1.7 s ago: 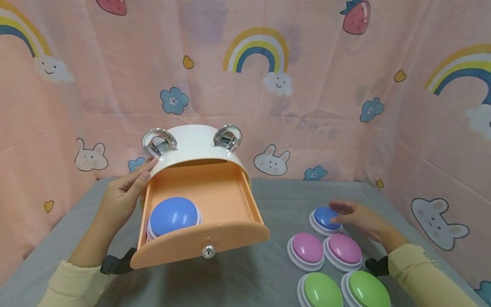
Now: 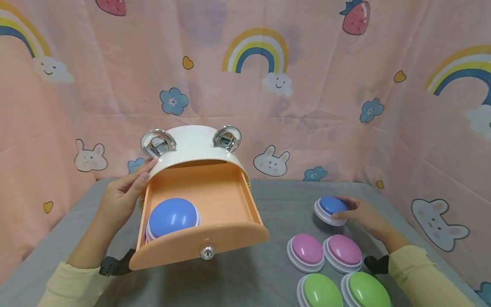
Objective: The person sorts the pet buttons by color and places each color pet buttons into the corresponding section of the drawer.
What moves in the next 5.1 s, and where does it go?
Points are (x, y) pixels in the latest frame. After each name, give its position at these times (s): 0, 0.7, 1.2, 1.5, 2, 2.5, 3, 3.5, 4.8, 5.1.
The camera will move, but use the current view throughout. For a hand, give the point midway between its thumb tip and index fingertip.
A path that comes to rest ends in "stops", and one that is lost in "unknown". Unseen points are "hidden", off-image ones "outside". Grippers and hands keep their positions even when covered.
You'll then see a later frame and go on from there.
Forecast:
blue pet button: (331, 210) (316, 195) (304, 194) (301, 192) (295, 193) (287, 191) (276, 191) (259, 189) (228, 196) (227, 198)
right hand: (338, 205) (325, 190) (314, 187) (312, 184) (305, 185) (297, 183) (286, 182) (269, 180) (238, 188) (236, 190)

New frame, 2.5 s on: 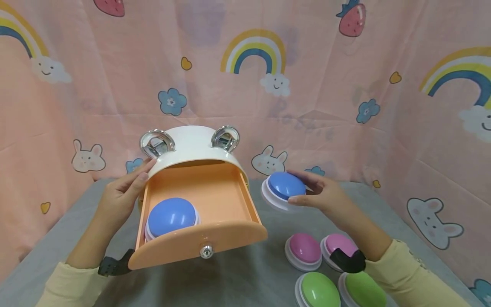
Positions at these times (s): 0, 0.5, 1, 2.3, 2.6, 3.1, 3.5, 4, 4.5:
blue pet button: (285, 190) (274, 190) (257, 189) (227, 196) (226, 197) (225, 199) (223, 201) stops
right hand: (294, 182) (284, 182) (267, 180) (237, 187) (234, 189) (231, 192) (230, 196) (230, 200) (230, 200)

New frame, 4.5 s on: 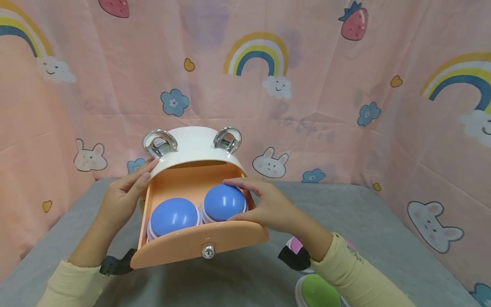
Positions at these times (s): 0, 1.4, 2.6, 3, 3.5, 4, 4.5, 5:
orange drawer with silver knob: (201, 217) (201, 217) (201, 217) (201, 217) (199, 217) (199, 214) (200, 208) (200, 204)
right hand: (232, 201) (260, 184) (215, 263) (215, 254) (210, 251) (208, 247) (212, 235) (212, 229)

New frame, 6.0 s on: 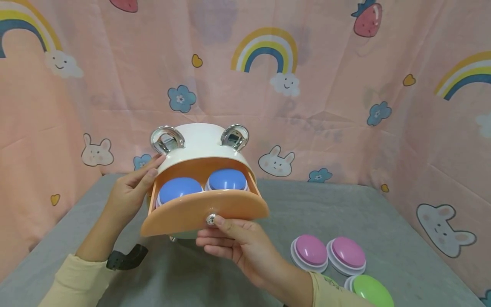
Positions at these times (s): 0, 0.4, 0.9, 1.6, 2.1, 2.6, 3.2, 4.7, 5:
orange drawer with silver knob: (206, 197) (205, 194) (204, 191) (203, 188) (203, 187) (203, 185) (202, 182) (202, 177) (202, 176)
right hand: (215, 220) (214, 216) (214, 208) (212, 204) (212, 201) (212, 198) (212, 194) (211, 187) (211, 185)

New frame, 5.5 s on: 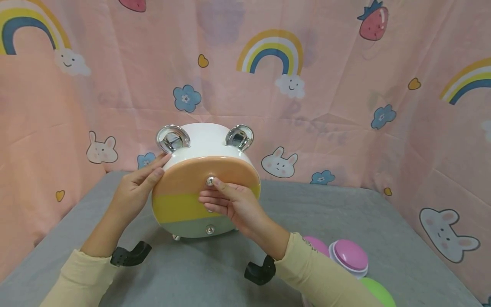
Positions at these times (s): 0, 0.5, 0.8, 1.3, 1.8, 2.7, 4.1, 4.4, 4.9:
yellow drawer with silver knob: (199, 206) (199, 206) (199, 206) (199, 206) (205, 203) (207, 207) (210, 221) (210, 225) (212, 232)
right hand: (215, 184) (216, 184) (221, 197) (215, 212) (213, 206) (215, 213) (217, 242) (218, 248) (220, 260)

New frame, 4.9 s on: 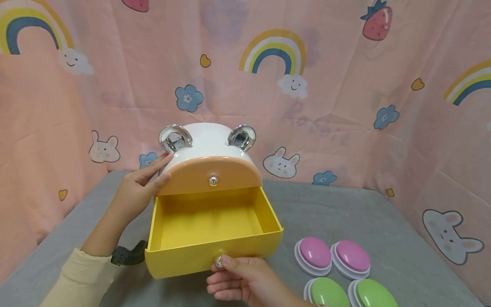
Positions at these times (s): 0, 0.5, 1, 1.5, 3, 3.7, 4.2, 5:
right hand: (222, 261) (224, 266) (226, 273) (227, 274) (327, 229) (328, 227) (322, 233) (319, 241)

